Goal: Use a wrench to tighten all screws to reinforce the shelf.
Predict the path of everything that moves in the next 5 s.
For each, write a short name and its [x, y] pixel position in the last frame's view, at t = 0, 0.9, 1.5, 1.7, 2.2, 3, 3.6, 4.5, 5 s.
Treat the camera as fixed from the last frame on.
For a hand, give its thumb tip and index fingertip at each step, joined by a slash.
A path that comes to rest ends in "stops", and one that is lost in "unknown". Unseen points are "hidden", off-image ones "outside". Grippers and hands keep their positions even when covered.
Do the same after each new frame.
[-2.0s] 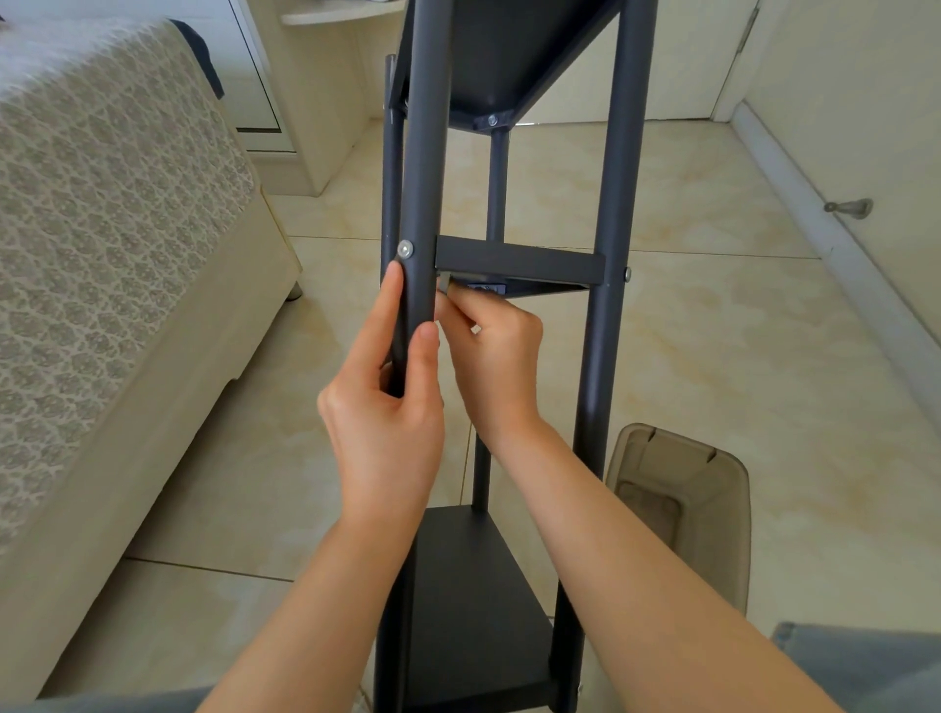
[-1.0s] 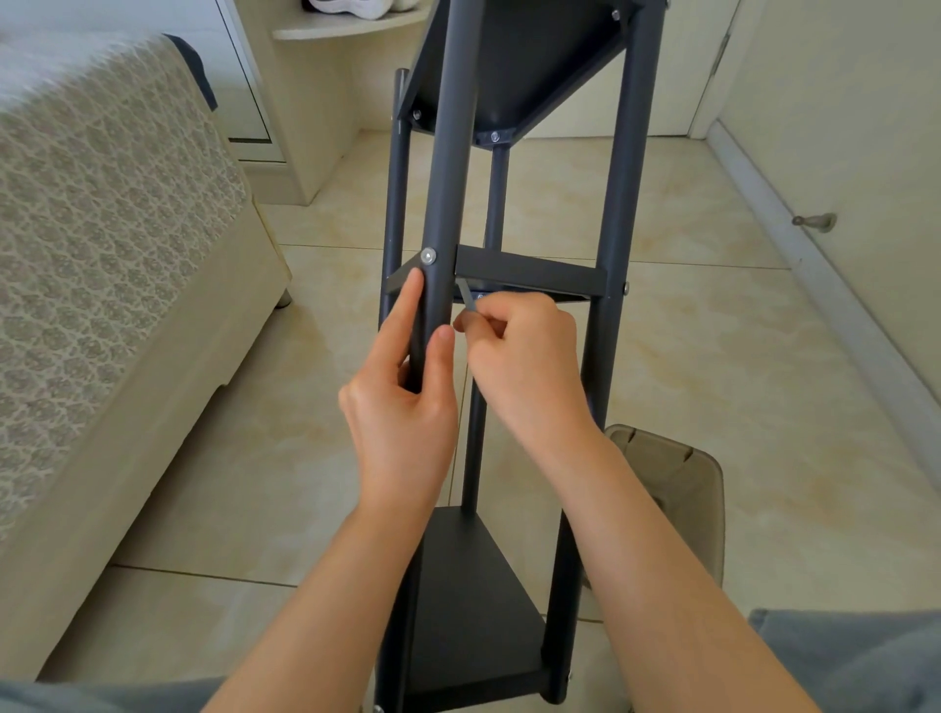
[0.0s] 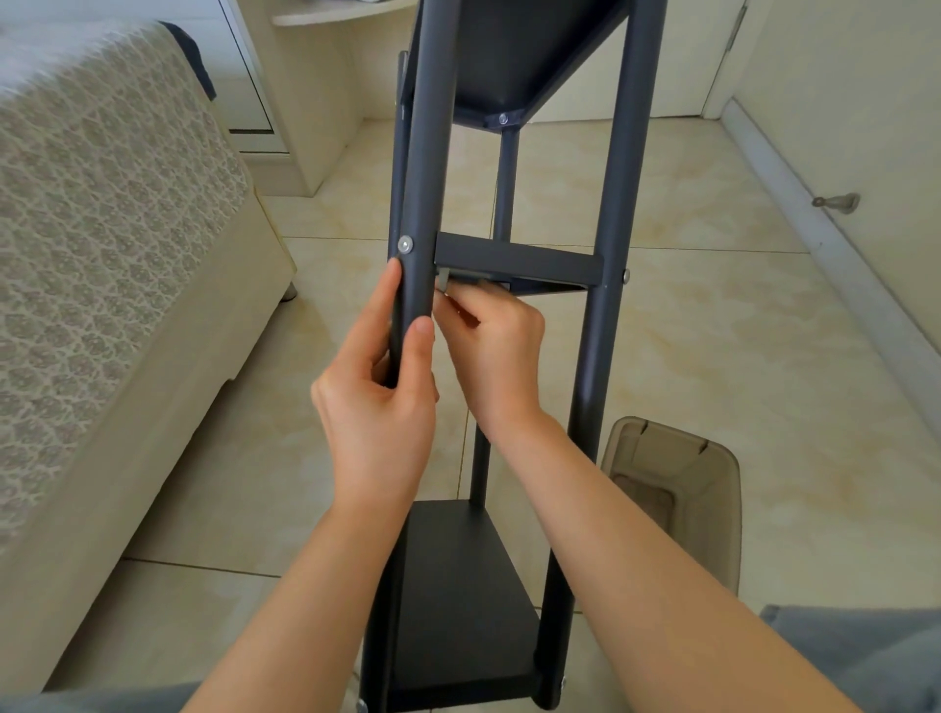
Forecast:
black three-tier shelf: [500, 266] [493, 276] [484, 284] [494, 285] [478, 280] [476, 283] [473, 272] [458, 267] [458, 264]
small silver wrench: [443, 282] [513, 316] [582, 218] [584, 183] [566, 145] [504, 133] [474, 135] [404, 136] [481, 203]
left hand: [419, 318]/[389, 251] [407, 332]/[373, 267] [404, 349]/[355, 280] [406, 354]/[361, 287] [378, 346]/[343, 281] [352, 340]/[316, 286] [507, 332]/[454, 267] [446, 375]/[402, 303] [440, 365]/[396, 293]
right hand: [442, 288]/[442, 313] [504, 341]/[495, 368] [568, 260]/[564, 256] [557, 219]/[550, 222] [536, 193]/[528, 194] [493, 191]/[478, 188] [461, 175]/[449, 165] [401, 175]/[390, 173] [470, 243]/[462, 238]

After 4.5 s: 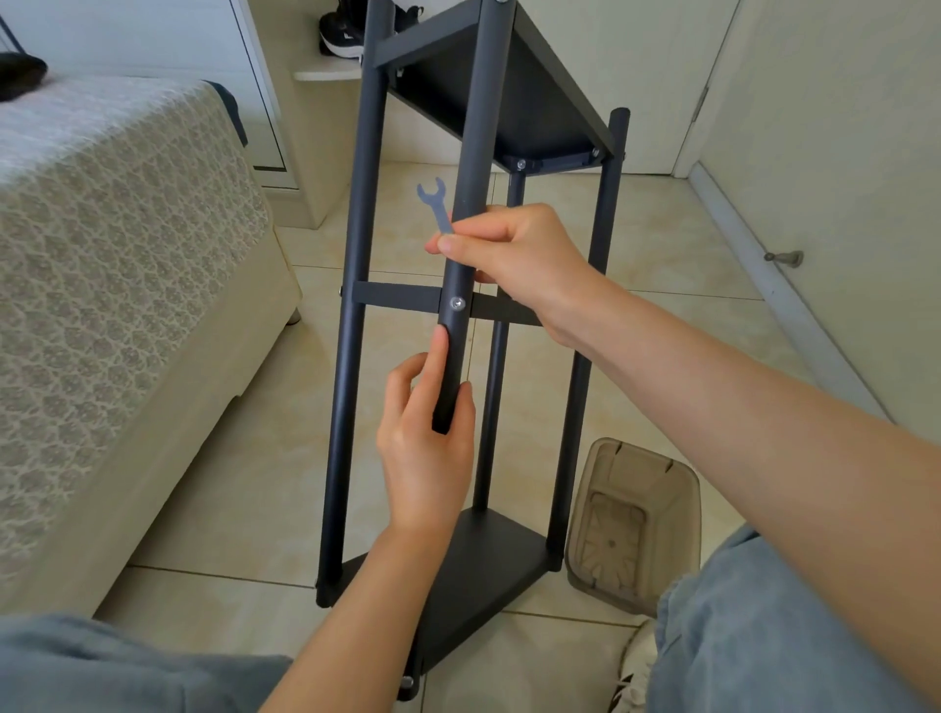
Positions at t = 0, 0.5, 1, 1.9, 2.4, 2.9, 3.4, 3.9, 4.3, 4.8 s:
black three-tier shelf: [473, 306] [472, 303] [466, 305] [450, 303] [450, 304] [467, 306] [464, 305] stops
small silver wrench: [440, 210] [493, 259] [488, 362] [430, 321] [416, 319] [418, 314] [425, 327] [420, 320] [413, 318] [414, 315]
left hand: [459, 390]/[428, 332] [454, 382]/[423, 324] [443, 375]/[407, 320] [411, 372]/[376, 319] stops
right hand: [436, 238]/[426, 235] [484, 288]/[477, 284] [483, 377]/[470, 385] [431, 335]/[419, 351] [411, 328]/[405, 347] [417, 318]/[416, 339] [423, 344]/[416, 353] [420, 330]/[430, 363] [410, 326]/[404, 338] [412, 317]/[406, 340]

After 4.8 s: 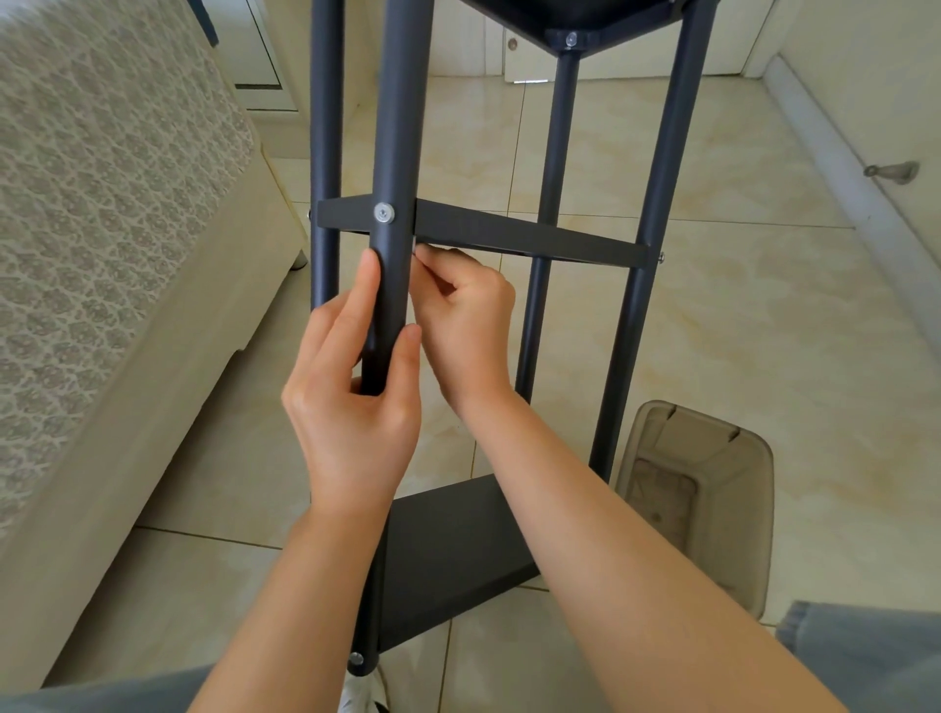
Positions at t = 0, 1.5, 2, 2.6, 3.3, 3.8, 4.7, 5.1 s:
black three-tier shelf: [473, 231] [487, 231] [484, 238] [498, 240] [492, 249] [476, 259] [434, 296] [440, 290]
small silver wrench: [415, 250] hidden [477, 285] [615, 288] [684, 220] [638, 208] [563, 144] [506, 93]
left hand: [402, 329]/[352, 253] [410, 331]/[361, 257] [412, 332]/[368, 260] [435, 339]/[390, 258] [404, 352]/[358, 270] [345, 349]/[297, 282] [260, 364]/[225, 321] [288, 371]/[234, 325]
right hand: [411, 253]/[404, 285] [420, 263]/[422, 290] [473, 307]/[468, 298] [615, 308]/[596, 316] [665, 241]/[652, 248] [619, 235]/[610, 243] [559, 197]/[543, 204] [513, 166]/[492, 171]

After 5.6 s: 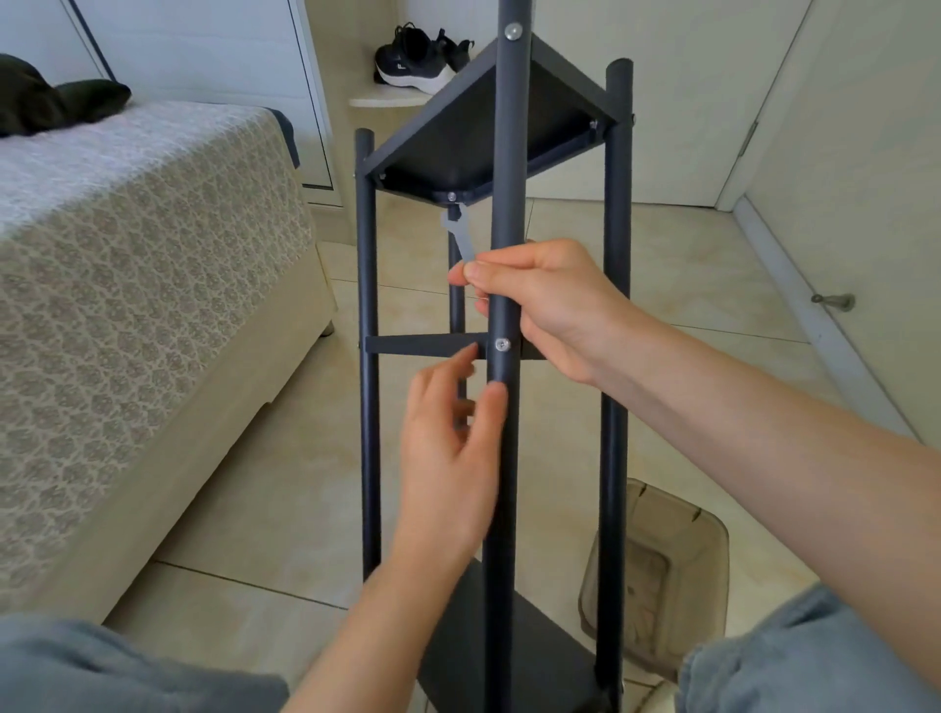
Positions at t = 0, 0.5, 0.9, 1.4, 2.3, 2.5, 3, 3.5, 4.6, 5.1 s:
black three-tier shelf: [488, 347] [507, 344] [499, 352] [498, 345] [520, 342] [522, 343] [517, 341] [518, 343] stops
small silver wrench: [462, 238] [468, 228] [451, 233] [478, 250] [518, 370] [508, 364] [496, 354] [483, 354] [496, 361] [494, 356]
left hand: [494, 381]/[478, 337] [507, 430]/[466, 354] [484, 439]/[455, 364] [466, 431]/[444, 362] [479, 421]/[458, 358] [479, 419]/[458, 359] [466, 417]/[445, 359] [463, 421]/[444, 362] [462, 419]/[442, 361] [467, 422]/[450, 363]
right hand: [463, 276]/[451, 282] [469, 265]/[458, 268] [458, 262]/[444, 278] [476, 281]/[465, 283] [518, 391]/[508, 394] [510, 386]/[500, 390] [494, 366]/[485, 379] [476, 362]/[475, 390] [493, 373]/[482, 391] [492, 363]/[497, 399]

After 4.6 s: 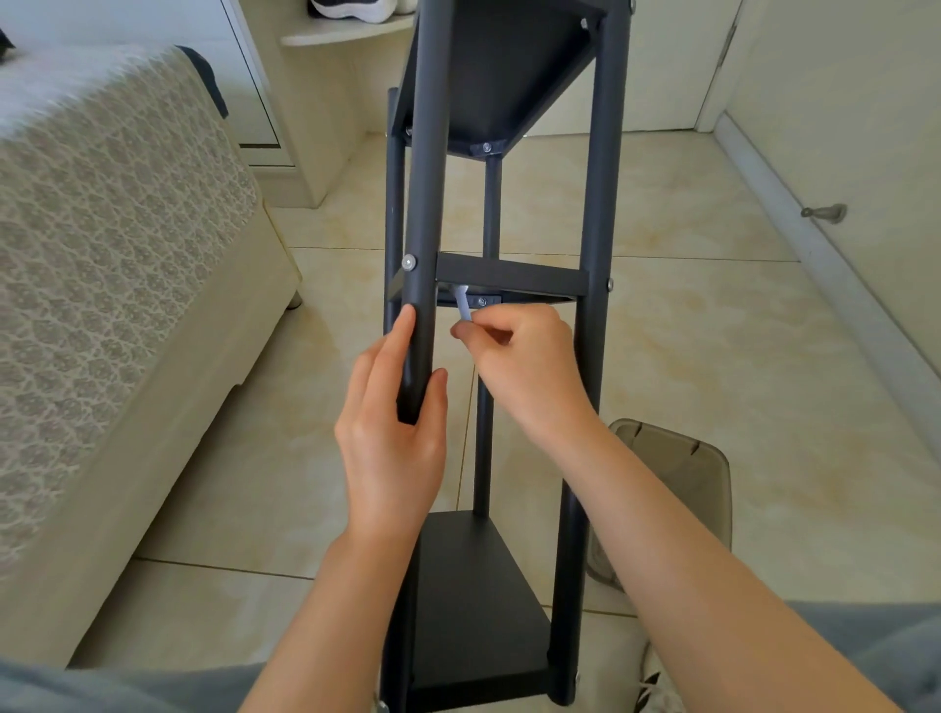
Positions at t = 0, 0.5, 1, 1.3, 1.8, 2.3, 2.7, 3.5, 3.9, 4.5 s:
black three-tier shelf: [485, 281] [492, 282] [485, 281] [482, 278] [484, 279] [499, 283] [505, 282] [489, 279] [487, 277] [507, 288]
small silver wrench: [463, 306] [460, 300] [444, 300] [436, 297] [443, 296] [479, 309] [474, 299] [441, 296] [441, 293] [540, 340]
left hand: [430, 376]/[399, 310] [436, 378]/[407, 312] [430, 379]/[396, 309] [425, 378]/[391, 311] [429, 373]/[397, 309] [445, 378]/[417, 313] [451, 378]/[423, 313] [432, 377]/[400, 313] [433, 370]/[405, 309] [456, 378]/[429, 320]
right hand: [461, 319]/[452, 341] [459, 307]/[469, 349] [439, 308]/[438, 332] [432, 302]/[435, 327] [441, 306]/[441, 341] [477, 324]/[467, 352] [473, 307]/[474, 347] [438, 300]/[439, 319] [438, 299]/[435, 315] [533, 362]/[522, 371]

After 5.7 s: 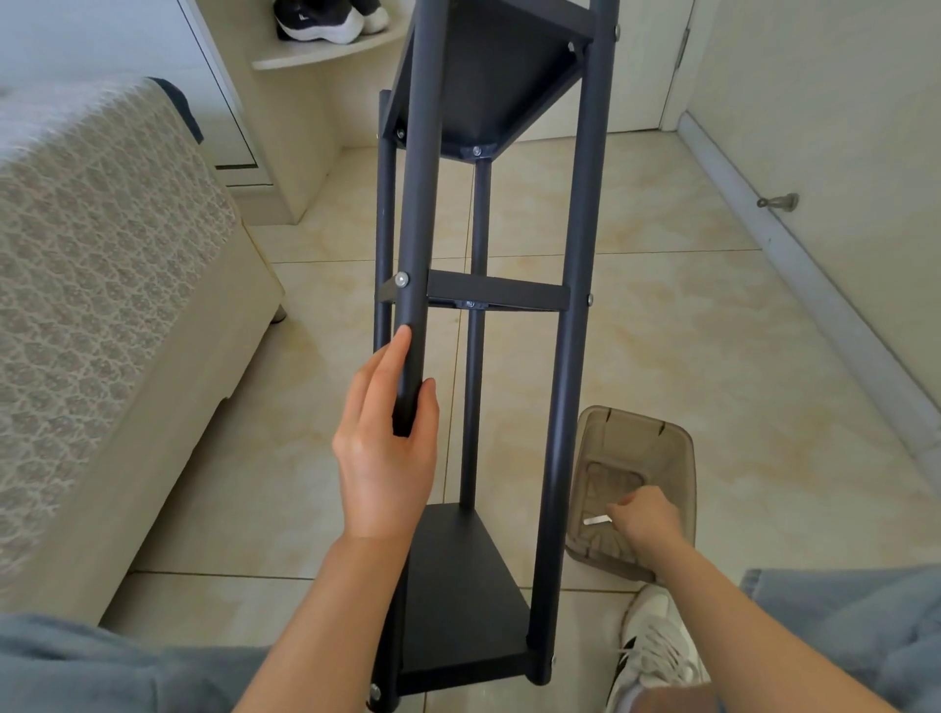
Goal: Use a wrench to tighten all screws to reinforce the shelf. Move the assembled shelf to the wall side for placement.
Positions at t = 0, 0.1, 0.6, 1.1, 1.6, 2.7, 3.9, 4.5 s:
black three-tier shelf: [475, 294] [474, 293] [460, 299] [470, 316] [471, 321] [397, 257] [466, 227] [448, 198]
left hand: [420, 385]/[396, 333] [419, 386]/[395, 335] [422, 395]/[396, 342] [413, 411]/[366, 351] [400, 271]/[389, 238] [350, 286]/[320, 229] [431, 232]/[424, 214] [298, 82]/[260, 76]
right hand: [617, 510]/[619, 525] [611, 497]/[608, 514] [587, 303]/[579, 265] [557, 301]/[573, 237] [538, 307]/[554, 251] [470, 250]/[475, 195] [532, 86]/[527, 33] [567, 54]/[551, 14]

